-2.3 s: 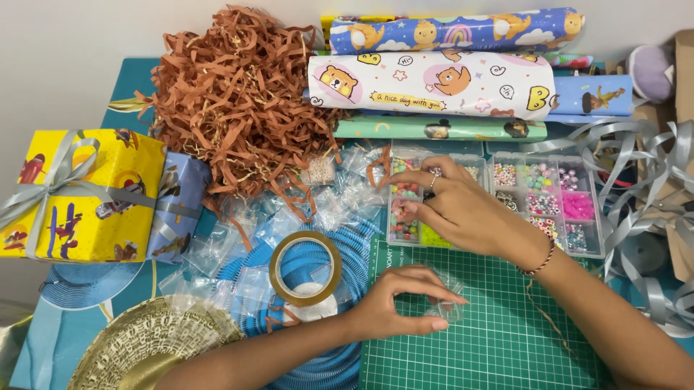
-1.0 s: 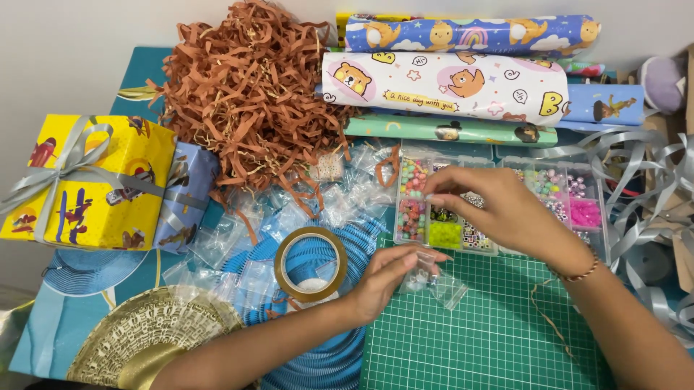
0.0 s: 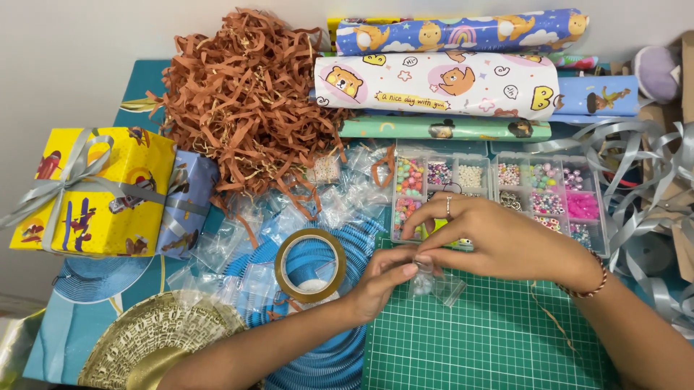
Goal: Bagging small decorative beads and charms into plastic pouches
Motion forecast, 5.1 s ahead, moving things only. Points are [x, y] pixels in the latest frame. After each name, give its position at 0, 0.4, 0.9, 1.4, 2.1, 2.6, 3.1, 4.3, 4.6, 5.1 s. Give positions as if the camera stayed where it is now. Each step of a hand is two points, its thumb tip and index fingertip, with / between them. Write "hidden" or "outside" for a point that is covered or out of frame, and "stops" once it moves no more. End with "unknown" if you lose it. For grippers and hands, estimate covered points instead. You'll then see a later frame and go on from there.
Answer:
small clear plastic zip pouch: [427, 277] [428, 270] [436, 269] [439, 267] [436, 271] [436, 272] [438, 273] [434, 279] [428, 280] [434, 269]
left hand: [416, 268]/[438, 266] [415, 260]/[436, 255] [431, 270]/[448, 264] [436, 275]/[431, 273] [435, 278]/[443, 273] [427, 270]/[440, 274] [432, 268]/[440, 279] [431, 268]/[438, 265] [424, 274]/[418, 281] [430, 270]/[432, 279]
right hand: [426, 259]/[411, 259] [430, 264]/[424, 259] [438, 262]/[435, 255] [445, 261]/[439, 251] [439, 264]/[436, 258] [437, 263]/[433, 260] [450, 257]/[426, 271] [437, 274]/[406, 276] [434, 284]/[405, 281] [440, 265]/[427, 256]

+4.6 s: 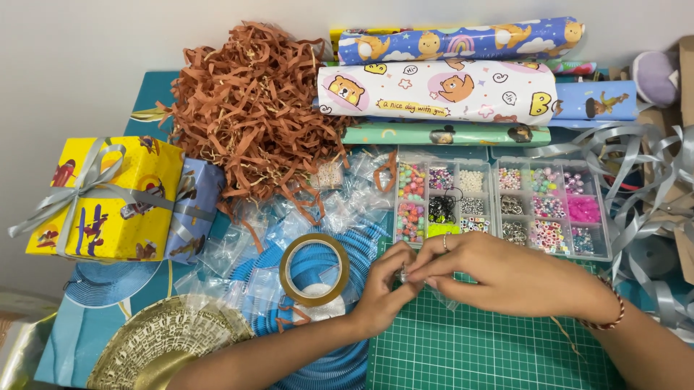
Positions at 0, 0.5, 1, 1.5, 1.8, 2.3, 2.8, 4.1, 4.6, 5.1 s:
small clear plastic zip pouch: [427, 283] [433, 271] [442, 278] [437, 267] [433, 261] [429, 259] [424, 258] [426, 273] stops
left hand: [424, 277]/[418, 284] [430, 272]/[432, 281] [440, 283]/[446, 276] [430, 271]/[437, 260] [425, 264]/[430, 258] [424, 263]/[423, 261] [424, 264]/[421, 262] [423, 266]/[427, 267] [415, 261]/[431, 258] [428, 272]/[434, 268]
right hand: [432, 285]/[404, 283] [439, 267]/[426, 259] [447, 274]/[440, 277] [450, 253]/[442, 250] [451, 248]/[439, 240] [438, 237]/[436, 242] [429, 241]/[417, 235] [422, 267]/[410, 264] [424, 261]/[413, 258] [428, 265]/[420, 259]

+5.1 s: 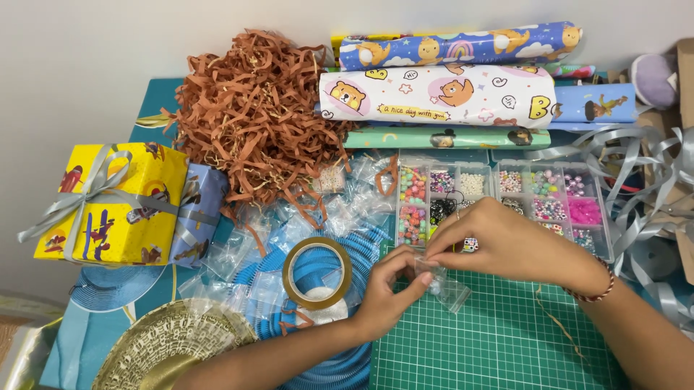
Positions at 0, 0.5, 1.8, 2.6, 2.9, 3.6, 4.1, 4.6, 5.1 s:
left hand: [430, 274]/[436, 270] [429, 279]/[427, 277] [419, 266]/[421, 283] [427, 278]/[428, 278] [428, 273]/[429, 272] [433, 276]/[440, 270] [437, 277]/[431, 289] stops
right hand: [430, 267]/[422, 261] [432, 262]/[422, 257] [435, 255]/[424, 254] [426, 278]/[418, 275] [426, 269]/[419, 266] [445, 268]/[435, 266] [455, 268]/[429, 265] [457, 271]/[441, 271] [458, 272]/[436, 271]

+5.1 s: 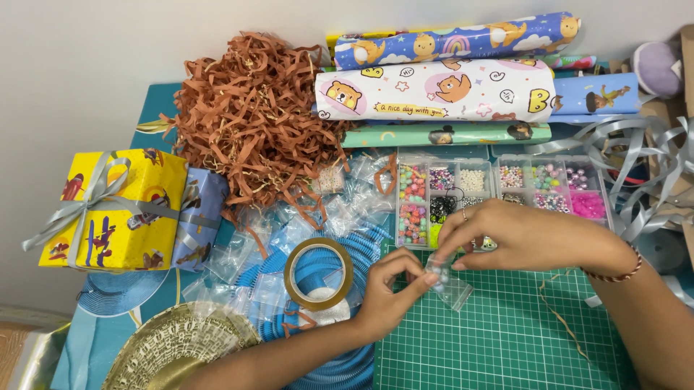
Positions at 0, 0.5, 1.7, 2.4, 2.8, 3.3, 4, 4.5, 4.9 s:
small clear plastic zip pouch: [440, 275] [436, 269] [434, 267] [434, 266] [437, 269] [435, 273] [437, 267] [431, 267] [426, 261]
left hand: [436, 276]/[430, 283] [426, 269]/[431, 271] [424, 263]/[431, 270] [423, 262]/[427, 269] [424, 264]/[429, 269] [440, 279]/[437, 277] [437, 274]/[438, 270] [432, 273]/[437, 259] [430, 272]/[434, 249]
right hand: [456, 269]/[434, 269] [454, 263]/[433, 260] [445, 266]/[429, 256] [446, 251]/[421, 249] [457, 260]/[438, 265] [444, 268]/[433, 264] [453, 252]/[440, 248] [445, 239]/[427, 234] [429, 247]/[433, 248]

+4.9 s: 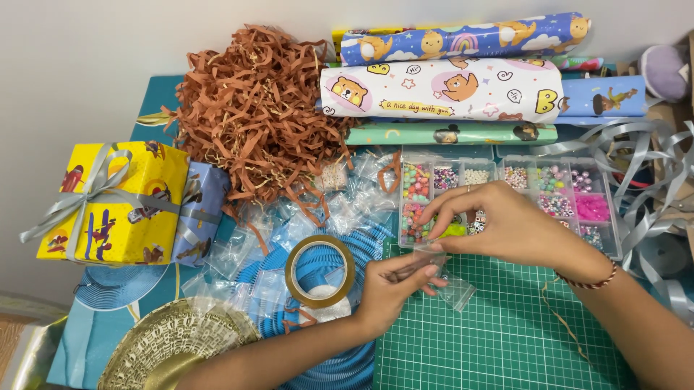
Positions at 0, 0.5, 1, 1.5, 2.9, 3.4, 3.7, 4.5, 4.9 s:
small clear plastic zip pouch: [430, 260] [431, 258] [433, 268] [436, 275] [443, 276] [442, 276] [445, 272] [456, 299] [455, 302]
left hand: [434, 271]/[439, 249] [431, 267]/[442, 251] [426, 266]/[441, 255] [426, 268]/[430, 262] [429, 267]/[434, 265] [434, 269]/[437, 265] [437, 273]/[435, 274] [449, 319]/[460, 280] [455, 320]/[460, 285]
right hand: [435, 246]/[438, 247] [430, 237]/[419, 240] [435, 256]/[421, 249] [435, 265]/[424, 259] [441, 262]/[437, 258] [440, 260]/[436, 257] [443, 256]/[438, 249] [455, 296]/[441, 282] [465, 316]/[442, 297]

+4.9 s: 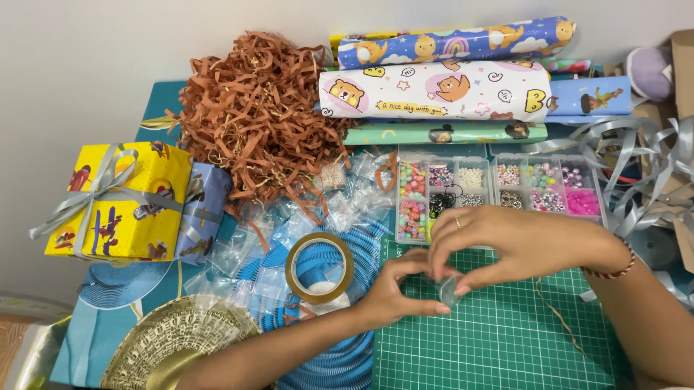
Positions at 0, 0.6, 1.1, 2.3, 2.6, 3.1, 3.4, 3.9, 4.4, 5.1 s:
small clear plastic zip pouch: [448, 290] [451, 291] [445, 286] [457, 288] [454, 302] [455, 304] [456, 305] [457, 308] [463, 318] [450, 299]
left hand: [449, 309]/[454, 276] [455, 301]/[455, 281] [452, 299]/[451, 284] [455, 305]/[457, 295] [456, 320]/[462, 290] [455, 325]/[462, 288] [458, 329]/[467, 290] [455, 323]/[464, 297] [461, 339]/[468, 309] [451, 307]/[462, 279]
right hand: [456, 301]/[435, 285] [480, 316]/[437, 298] [475, 301]/[450, 304] [479, 304]/[467, 315] [480, 306]/[469, 318] [481, 309]/[472, 321] [492, 299]/[471, 324] [478, 237]/[460, 220] [415, 192]/[413, 187] [460, 206]/[465, 187]

